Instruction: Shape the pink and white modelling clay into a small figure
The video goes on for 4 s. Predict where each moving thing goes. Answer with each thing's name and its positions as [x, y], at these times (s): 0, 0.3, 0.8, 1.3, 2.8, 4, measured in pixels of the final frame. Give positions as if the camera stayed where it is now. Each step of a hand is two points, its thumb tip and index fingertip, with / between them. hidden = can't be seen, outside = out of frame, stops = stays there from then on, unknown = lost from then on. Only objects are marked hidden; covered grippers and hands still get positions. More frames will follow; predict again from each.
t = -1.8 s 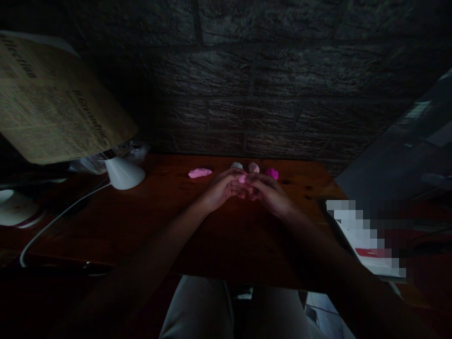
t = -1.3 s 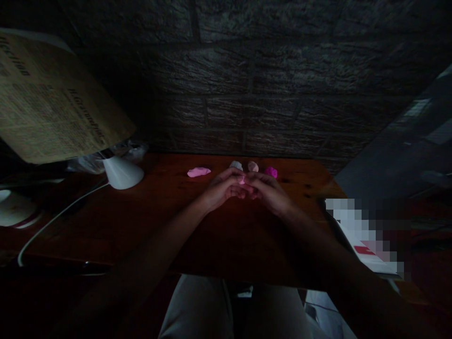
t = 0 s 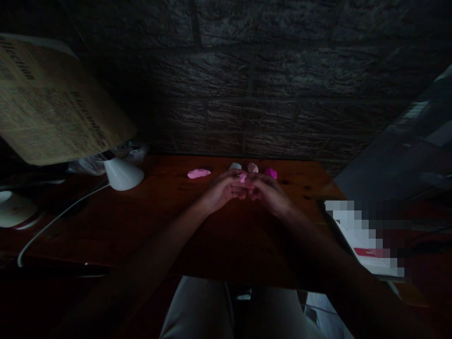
right hand: [242, 180]/[242, 185] [242, 179]/[244, 186] [242, 179]/[244, 186] [242, 178]/[243, 185] [245, 172]/[241, 177] [246, 177]/[246, 168]

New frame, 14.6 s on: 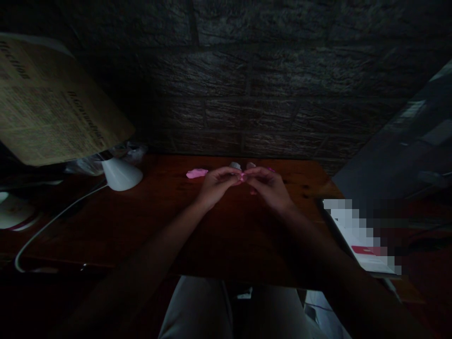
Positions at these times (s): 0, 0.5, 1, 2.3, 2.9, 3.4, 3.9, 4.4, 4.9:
left hand: [243, 178]/[241, 173] [243, 176]/[241, 173] [242, 176]/[241, 173] [240, 175]/[240, 169] [241, 176]/[241, 170] [241, 175]/[241, 170] [239, 174]/[240, 168] [240, 174]/[240, 167] [241, 172]/[240, 164]
right hand: [241, 178]/[242, 176] [241, 178]/[243, 176] [241, 178]/[242, 176] [243, 175]/[242, 170] [242, 176]/[244, 170] [242, 175]/[245, 170] [243, 174]/[247, 173] [243, 174]/[245, 170] [245, 173]/[246, 165]

